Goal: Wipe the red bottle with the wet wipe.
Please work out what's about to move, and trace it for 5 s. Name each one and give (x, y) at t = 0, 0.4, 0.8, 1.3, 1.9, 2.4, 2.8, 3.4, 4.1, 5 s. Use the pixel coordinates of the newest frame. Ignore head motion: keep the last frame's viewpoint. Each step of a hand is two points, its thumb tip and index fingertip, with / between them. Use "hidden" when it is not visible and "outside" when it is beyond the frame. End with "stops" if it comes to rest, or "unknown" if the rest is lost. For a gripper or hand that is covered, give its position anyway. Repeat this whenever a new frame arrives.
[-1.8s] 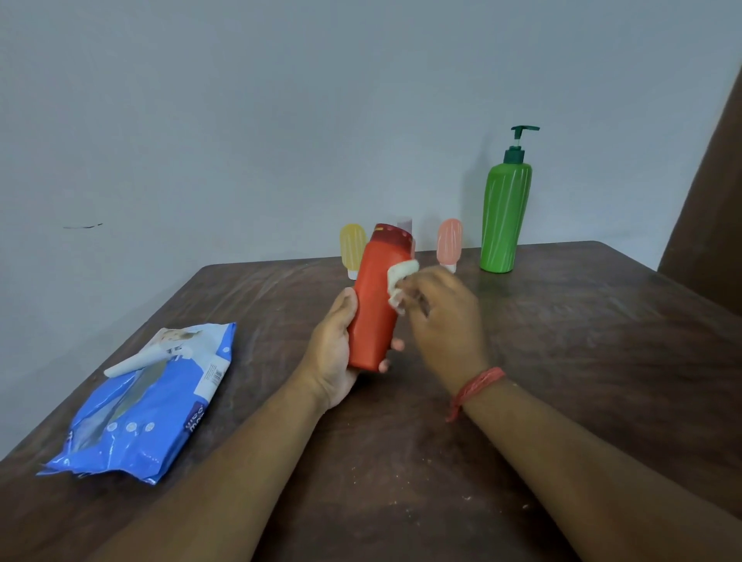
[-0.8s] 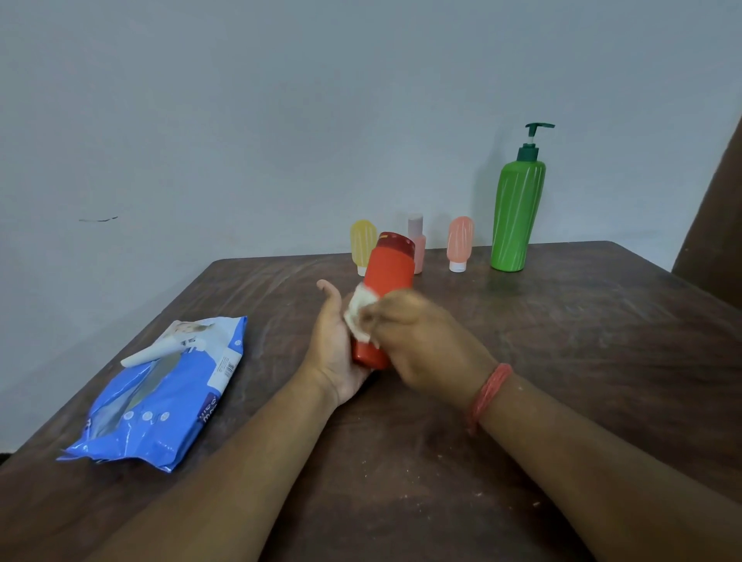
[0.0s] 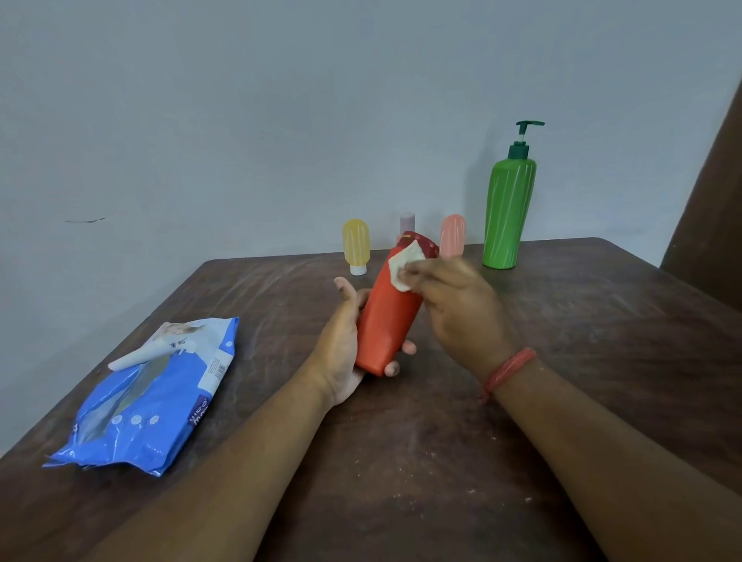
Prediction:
red bottle: (392, 305) (390, 295) (387, 296) (341, 279) (399, 310) (390, 300) (359, 291) (346, 289) (365, 288) (378, 281)
white wet wipe: (405, 265) (423, 288) (411, 306) (362, 310) (389, 267) (409, 263) (374, 296) (346, 323) (388, 292) (400, 304)
left hand: (349, 277)/(402, 294) (349, 277)/(393, 288) (352, 279)/(391, 288) (332, 268)/(352, 283) (384, 287)/(416, 308) (364, 280)/(405, 296) (329, 281)/(375, 287) (321, 281)/(369, 295) (338, 279)/(376, 283) (351, 286)/(373, 283)
right hand: (433, 286)/(408, 269) (426, 284)/(424, 280) (407, 299)/(418, 303) (363, 324)/(362, 307) (407, 284)/(391, 269) (424, 277)/(415, 269) (376, 306)/(375, 305) (363, 327)/(344, 326) (393, 294)/(394, 291) (399, 301)/(400, 295)

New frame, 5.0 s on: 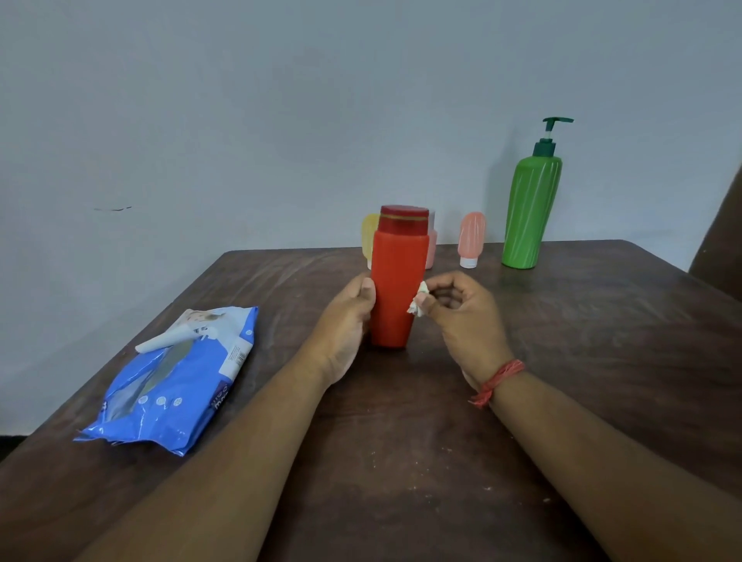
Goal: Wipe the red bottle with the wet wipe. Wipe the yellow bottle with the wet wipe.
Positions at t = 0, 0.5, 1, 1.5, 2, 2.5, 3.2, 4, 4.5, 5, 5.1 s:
red bottle: (398, 276) (394, 279) (395, 277) (356, 248) (325, 225) stops
small yellow bottle with white cap: (369, 240) (369, 240) (369, 240) (369, 240) (369, 240) (369, 240) (377, 240) (404, 267) (401, 291) (392, 284) (395, 285)
white wet wipe: (419, 299) (423, 297) (439, 295) (448, 289) (440, 287) (437, 288) (434, 290) (452, 283) (431, 282) (406, 305) (409, 305)
left hand: (370, 279)/(392, 278) (383, 279)/(378, 278) (420, 334)/(364, 315) (374, 299)/(330, 285) (343, 269)/(304, 258) (340, 260)/(294, 251) (382, 264)/(353, 257) (409, 295)/(394, 293) (406, 322)/(400, 305) (414, 322)/(399, 297) (416, 323)/(400, 297)
right hand: (418, 297)/(419, 291) (423, 296)/(425, 290) (441, 290)/(442, 284) (450, 283)/(452, 282) (442, 280)/(444, 280) (440, 283)/(442, 281) (437, 284)/(439, 283) (455, 278)/(458, 276) (433, 284)/(434, 275) (406, 308)/(412, 304) (409, 306)/(416, 304)

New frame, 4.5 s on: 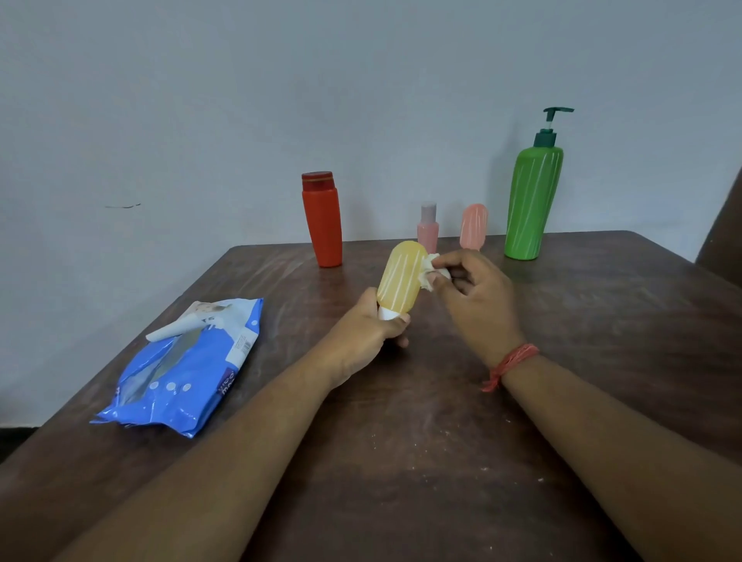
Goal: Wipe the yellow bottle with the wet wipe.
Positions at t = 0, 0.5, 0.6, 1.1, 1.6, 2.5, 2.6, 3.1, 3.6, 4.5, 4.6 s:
small yellow bottle with white cap: (401, 280) (392, 273) (395, 274) (411, 280) (416, 284) (415, 296) (419, 294) (420, 292) (416, 300) (407, 267) (406, 270)
white wet wipe: (431, 272) (407, 295) (409, 294) (430, 271) (423, 272) (408, 282) (421, 272) (425, 265) (408, 277) (398, 285) (416, 265)
left hand: (407, 312)/(401, 295) (414, 311)/(400, 288) (417, 312)/(402, 288) (424, 319)/(411, 298) (425, 320)/(414, 303) (423, 322)/(413, 300) (420, 321)/(408, 302) (420, 317)/(409, 297) (420, 316)/(414, 294) (409, 296)/(403, 283) (410, 299)/(407, 286)
right hand: (433, 274)/(434, 265) (407, 298)/(413, 294) (410, 296)/(416, 293) (428, 272)/(434, 272) (426, 281)/(421, 276) (427, 292)/(414, 293) (438, 281)/(421, 279) (443, 280)/(428, 273) (425, 302)/(408, 296) (418, 308)/(399, 297) (435, 283)/(419, 273)

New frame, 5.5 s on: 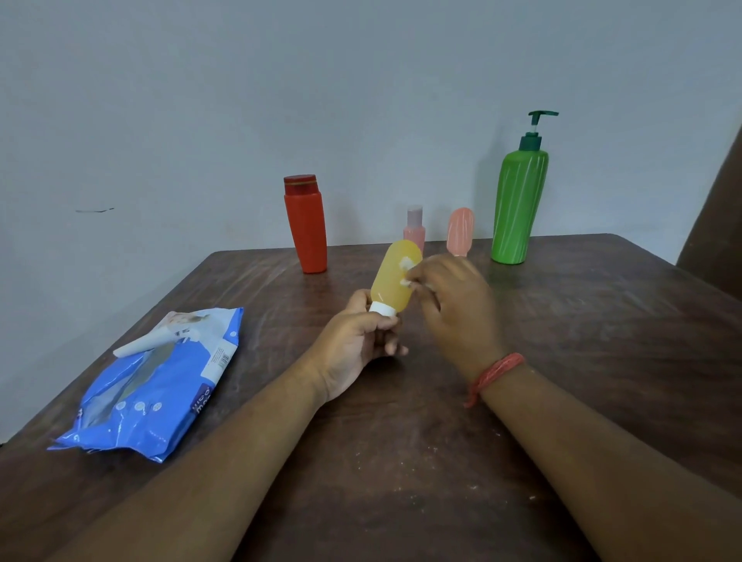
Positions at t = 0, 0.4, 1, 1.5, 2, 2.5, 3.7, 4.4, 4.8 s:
small yellow bottle with white cap: (395, 279) (391, 287) (390, 288) (379, 286) (392, 291) (397, 293) (405, 296) (385, 285) (382, 284)
white wet wipe: (407, 270) (413, 272) (419, 275) (397, 308) (410, 278) (408, 281) (403, 273) (404, 299) (402, 301)
left hand: (397, 322)/(396, 303) (399, 338)/(403, 300) (391, 340)/(399, 310) (389, 334)/(394, 306) (396, 339)/(399, 309) (403, 345)/(403, 312) (413, 341)/(403, 318) (390, 335)/(398, 306) (387, 337)/(397, 304)
right hand: (418, 284)/(410, 281) (412, 279)/(409, 265) (415, 272)/(418, 268) (396, 304)/(401, 301) (410, 278)/(413, 280) (411, 285)/(410, 284) (416, 282)/(403, 271) (408, 299)/(408, 296) (401, 295)/(410, 292)

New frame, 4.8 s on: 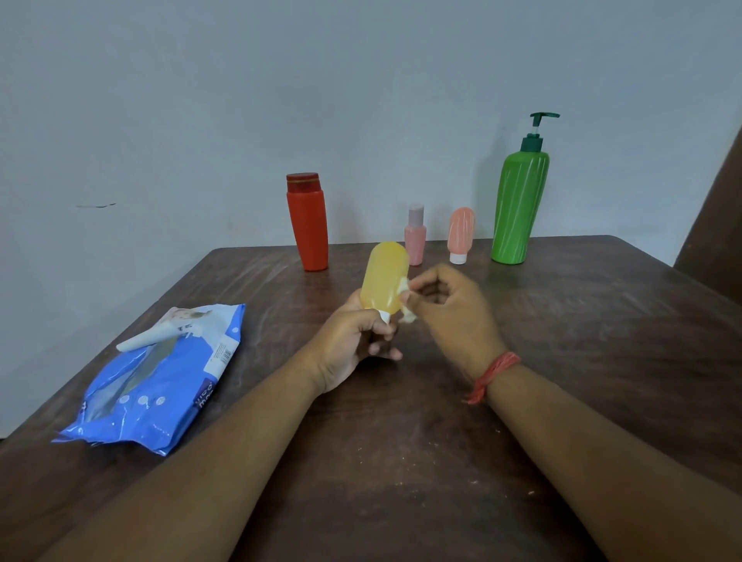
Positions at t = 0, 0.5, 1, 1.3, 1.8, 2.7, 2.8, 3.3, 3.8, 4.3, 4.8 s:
small yellow bottle with white cap: (385, 282) (394, 284) (387, 279) (400, 285) (404, 287) stops
white wet wipe: (405, 299) (419, 283) (430, 285) (424, 288) (422, 270) (411, 269) (416, 262) (417, 264) (406, 277) (397, 288) (408, 275)
left hand: (389, 334)/(399, 302) (400, 335)/(402, 301) (386, 298)/(375, 293) (394, 300)/(396, 305) (401, 308)/(405, 307) (408, 312)/(414, 316) (411, 313)/(416, 315) (410, 311)/(414, 316) (411, 311)/(412, 315) (411, 311)/(409, 293) (408, 308)/(406, 309)
right hand: (403, 293)/(412, 290) (417, 275)/(424, 275) (440, 286)/(431, 266) (415, 285)/(419, 274) (429, 267)/(439, 251) (426, 275)/(420, 265) (431, 269)/(424, 255) (437, 271)/(426, 258) (426, 284)/(419, 271) (420, 298)/(403, 289) (427, 282)/(413, 271)

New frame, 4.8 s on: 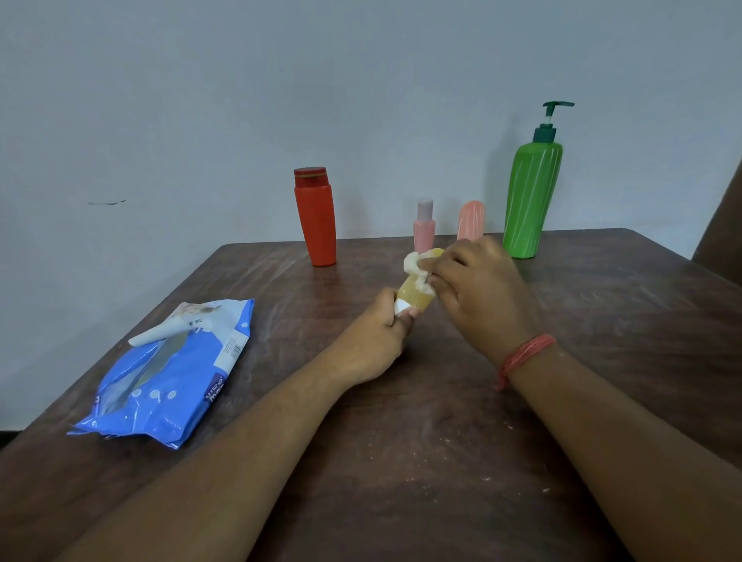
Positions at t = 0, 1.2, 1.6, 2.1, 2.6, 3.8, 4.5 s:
small yellow bottle with white cap: (419, 285) (401, 270) (399, 264) (415, 277) (430, 285) (415, 280) (429, 285)
white wet wipe: (417, 269) (408, 285) (420, 281) (439, 257) (454, 246) (412, 269) (433, 253)
left hand: (418, 303)/(415, 304) (399, 291)/(410, 304) (398, 286)/(413, 291) (413, 301)/(426, 301) (429, 309)/(429, 320) (421, 298)/(427, 307) (428, 307)/(426, 323)
right hand: (437, 276)/(423, 265) (417, 293)/(420, 290) (419, 286)/(421, 289) (439, 264)/(439, 265) (455, 256)/(459, 254) (421, 278)/(421, 270) (453, 257)/(444, 246)

